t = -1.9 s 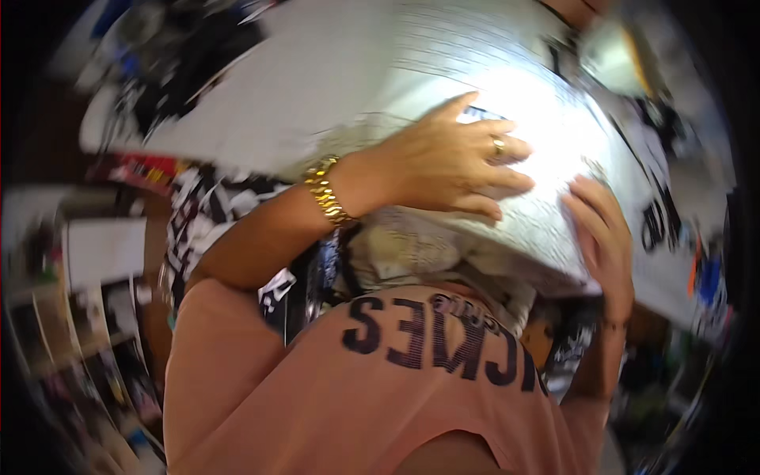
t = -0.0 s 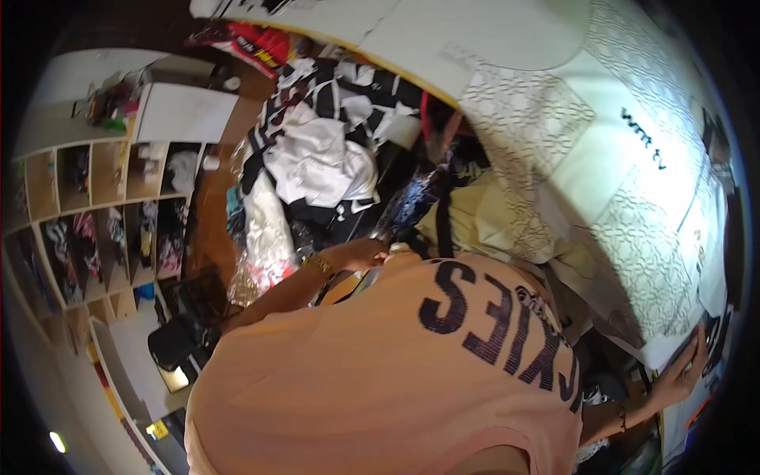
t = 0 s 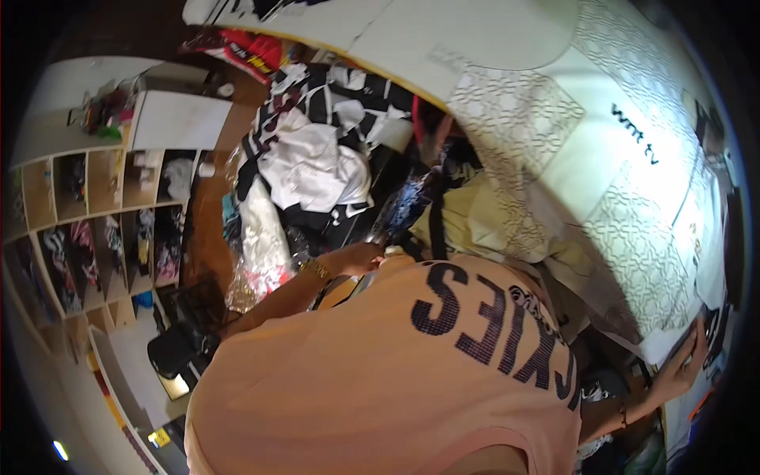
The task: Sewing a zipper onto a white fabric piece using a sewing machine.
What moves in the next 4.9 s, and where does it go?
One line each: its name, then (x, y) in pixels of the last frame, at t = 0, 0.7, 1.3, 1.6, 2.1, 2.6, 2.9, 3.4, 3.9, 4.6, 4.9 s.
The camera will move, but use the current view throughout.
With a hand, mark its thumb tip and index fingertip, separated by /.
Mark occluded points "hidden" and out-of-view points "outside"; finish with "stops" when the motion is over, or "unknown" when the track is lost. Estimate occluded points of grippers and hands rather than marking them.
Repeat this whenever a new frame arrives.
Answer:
white and black fabric strip with stitched edge: hidden hidden hidden hidden hidden (705, 229) (682, 219) (673, 212) (652, 173) (670, 174) (666, 171)
left hand: (380, 267)/(380, 263) (382, 245)/(386, 238) (415, 196)/(419, 190) (407, 200)/(412, 192) (394, 212)/(406, 199) (632, 179)/(647, 172) (660, 188)/(670, 168) (656, 170)/(651, 163) (679, 168)/(697, 159) (647, 117)/(651, 105) (651, 125)/(654, 114)
right hand: (694, 338)/(701, 319) (689, 337)/(695, 323) (684, 324)/(694, 312) (706, 327)/(716, 313) unknown

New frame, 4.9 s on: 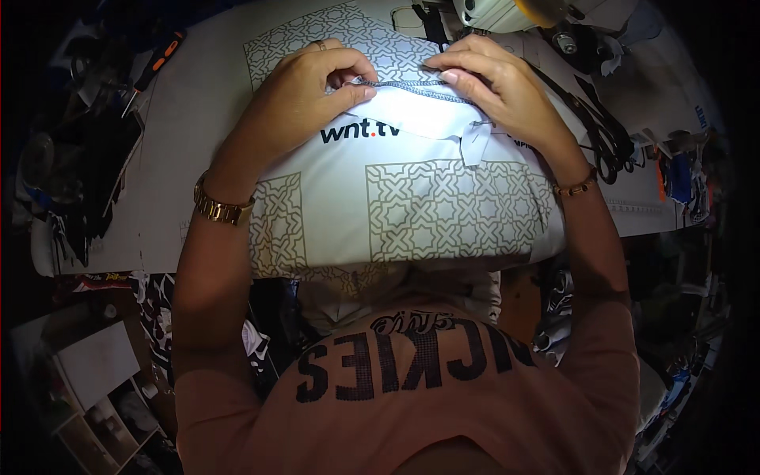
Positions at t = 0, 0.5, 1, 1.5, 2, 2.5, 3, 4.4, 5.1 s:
white and black fabric strip with stitched edge: (422, 113) (432, 114) (420, 105) (393, 76) (402, 67) (402, 59) (408, 56) (442, 110) (428, 98)
left hand: (373, 94)/(372, 78) (381, 108)/(379, 101) (389, 92)/(382, 87) (333, 29)/(334, 28) (326, 24)/(320, 31) (318, 18)/(299, 22) (320, 19)/(298, 25) (411, 110)/(402, 90) (393, 89)/(375, 79)
right hand: (448, 82)/(441, 72) (448, 88)/(453, 83) (452, 85)/(438, 83) (452, 113)/(464, 108) (479, 89)/(491, 95) (490, 79)/(511, 96) (501, 62)/(521, 86) (476, 97)/(484, 102) (482, 91)/(502, 95)

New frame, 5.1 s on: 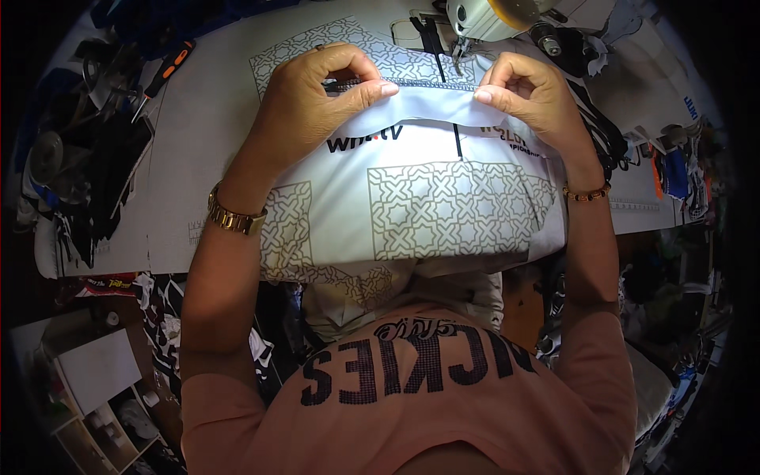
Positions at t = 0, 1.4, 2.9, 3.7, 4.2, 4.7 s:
white and black fabric strip with stitched edge: (425, 104) (421, 100) (415, 96) (411, 84) (397, 101) (412, 109)
left hand: (393, 96)/(376, 88) (363, 93)/(351, 89) (338, 80)/(332, 73) (333, 66)/(331, 57) (328, 83)/(330, 70) (373, 107)/(369, 100)
right hand: (477, 97)/(495, 100) (487, 92)/(489, 84) (494, 87)/(481, 75) (500, 97)/(507, 91) (475, 120)/(475, 114) (473, 122)/(481, 115)

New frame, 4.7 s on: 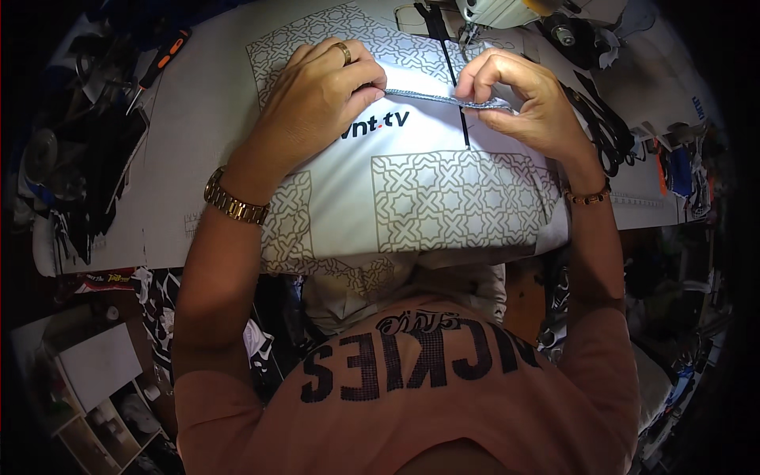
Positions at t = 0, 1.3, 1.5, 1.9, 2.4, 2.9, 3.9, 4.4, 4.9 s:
white and black fabric strip with stitched edge: (418, 95) (422, 115) (421, 117) (423, 115) (435, 94) (433, 100) (431, 89) (431, 85) (425, 80)
left hand: (377, 93)/(373, 86) (377, 97)/(373, 92) (378, 101)/(375, 94) (388, 108)/(380, 95) (385, 82)/(382, 74) (388, 90)/(391, 68) (374, 78)/(365, 67) (377, 85)/(364, 74) (364, 66)/(348, 64)
right hand: (480, 110)/(490, 103) (483, 143)/(480, 136) (479, 152)/(478, 143) (481, 153)/(476, 138) (503, 91)/(492, 78) (504, 88)/(494, 68) (513, 79)/(511, 74) (518, 77)/(514, 68) (520, 73)/(518, 67)

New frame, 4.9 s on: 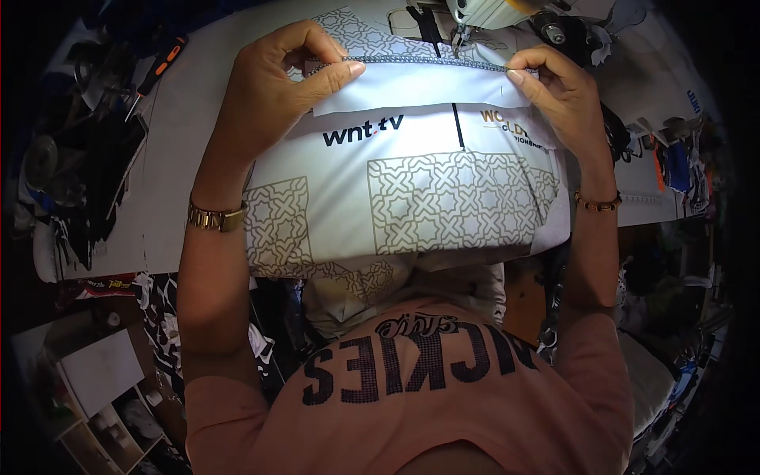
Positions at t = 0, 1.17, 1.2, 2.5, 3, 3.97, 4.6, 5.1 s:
white and black fabric strip with stitched edge: (418, 83) (390, 95) (389, 98) (388, 87) (362, 94) (347, 82) stops
left hand: (357, 71)/(341, 69) (332, 49)/(333, 47) (335, 51)/(335, 49) (357, 156)/(369, 120) (312, 104)/(324, 85) (312, 68)/(309, 67) stops
right hand: (513, 73)/(511, 67) (467, 155)/(454, 152) (462, 164)/(448, 161) (375, 53)/(361, 48) (339, 72)/(332, 64) (389, 90)/(361, 79) (382, 116)/(364, 101) (382, 104)/(362, 88)

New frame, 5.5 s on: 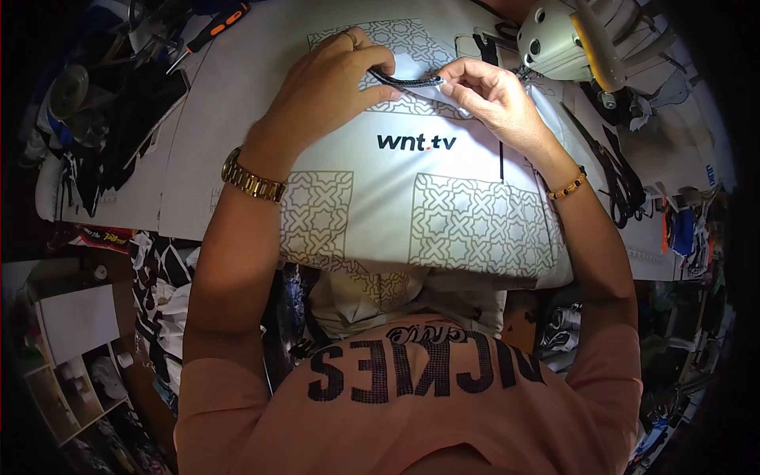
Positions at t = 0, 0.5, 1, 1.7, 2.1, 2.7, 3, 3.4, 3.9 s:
white and black fabric strip with stitched edge: (410, 76) (422, 80) (425, 84) (435, 64) (431, 63) (419, 37) (415, 12) outside outside
large black tailor's scissors: (606, 164) (606, 164) (606, 164) (606, 164) (611, 168) (610, 167) (571, 194) (493, 135) (491, 119)
left hand: (382, 84)/(383, 68) (387, 82)/(384, 68) (402, 86)/(388, 94) (423, 64)/(431, 72) (418, 53)/(429, 54) (410, 36)/(425, 24) (393, 9)/outside outside outside
right hand: (439, 88)/(435, 86) (437, 81)/(432, 66) (450, 88)/(451, 75) (464, 123)/(444, 105) (618, 196)/(621, 179) (628, 219)/(635, 188) (555, 291)/(573, 204) (490, 234)/(506, 151) (477, 211)/(505, 129)

